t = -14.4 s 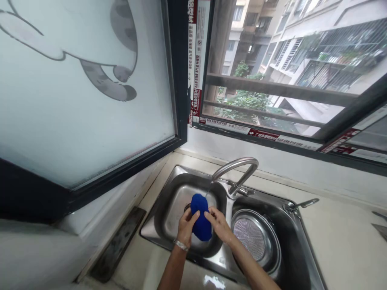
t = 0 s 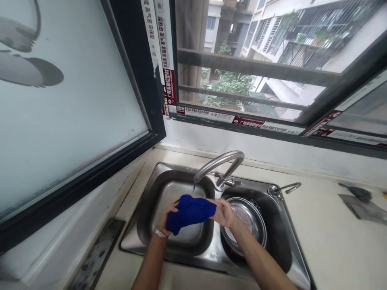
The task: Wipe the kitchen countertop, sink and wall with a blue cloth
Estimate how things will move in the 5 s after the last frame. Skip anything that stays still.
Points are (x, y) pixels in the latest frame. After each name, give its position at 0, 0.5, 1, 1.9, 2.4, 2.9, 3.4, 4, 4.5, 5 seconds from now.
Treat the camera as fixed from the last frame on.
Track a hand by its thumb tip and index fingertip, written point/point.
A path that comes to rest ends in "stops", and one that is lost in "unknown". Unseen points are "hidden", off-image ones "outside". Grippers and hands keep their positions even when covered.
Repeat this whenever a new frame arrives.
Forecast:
blue cloth: (190, 212) (191, 207) (196, 202) (189, 200) (184, 206) (192, 207) (194, 205) (198, 199) (201, 200) (200, 197)
left hand: (178, 210)/(180, 201) (180, 196)/(179, 192) (185, 195)/(188, 195) (179, 206)/(181, 193) (173, 217)/(174, 199) (180, 196)/(183, 191) (181, 203)/(185, 202) (185, 196)/(188, 194) (184, 193)/(189, 191) (185, 190)/(189, 190)
right hand: (212, 201)/(207, 202) (199, 194)/(195, 200) (205, 191)/(200, 192) (202, 192)/(199, 191) (197, 201)/(196, 199) (203, 204)/(206, 200) (204, 202)/(208, 201) (208, 199)/(210, 196) (211, 197)/(213, 195) (212, 195)/(213, 192)

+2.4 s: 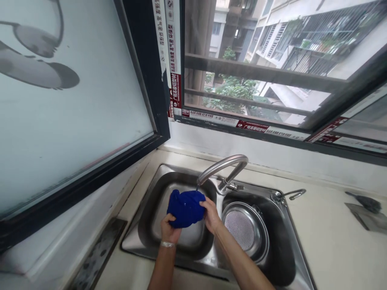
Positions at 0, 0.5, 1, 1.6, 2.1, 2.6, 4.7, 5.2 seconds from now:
blue cloth: (186, 208) (194, 210) (196, 207) (200, 202) (203, 202) (203, 200) (192, 211) (194, 204)
left hand: (175, 219)/(176, 201) (182, 198)/(185, 192) (183, 205)/(187, 204) (188, 198)/(190, 196) (187, 195)/(191, 193) (188, 192)/(192, 192) unknown
right hand: (199, 203)/(199, 201) (206, 206)/(208, 203) (206, 205)/(210, 204) (211, 202)/(213, 199) (214, 200)/(215, 198) (214, 198)/(215, 195) (198, 199)/(197, 203) (204, 194)/(202, 193)

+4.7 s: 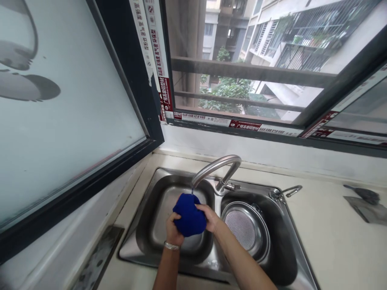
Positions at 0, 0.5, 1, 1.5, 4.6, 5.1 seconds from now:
blue cloth: (189, 215) (191, 208) (194, 212) (204, 207) (202, 220) (202, 250)
right hand: (195, 202)/(194, 206) (201, 197)/(199, 196) (202, 206)/(201, 202) (211, 199)/(207, 200) (209, 207)/(207, 214) (211, 248)/(212, 233)

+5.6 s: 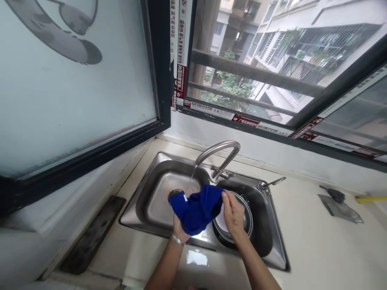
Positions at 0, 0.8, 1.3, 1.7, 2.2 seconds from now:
blue cloth: (196, 209) (184, 198) (174, 194) (169, 196) (181, 206)
left hand: (180, 202)/(194, 198) (162, 195)/(174, 188) (147, 193)/(160, 185) (143, 194)/(154, 186) (160, 203)/(163, 202)
right hand: (223, 194)/(218, 193) (211, 191)/(211, 190) (204, 181)/(197, 187) (196, 184)/(189, 184) (197, 188)/(188, 189)

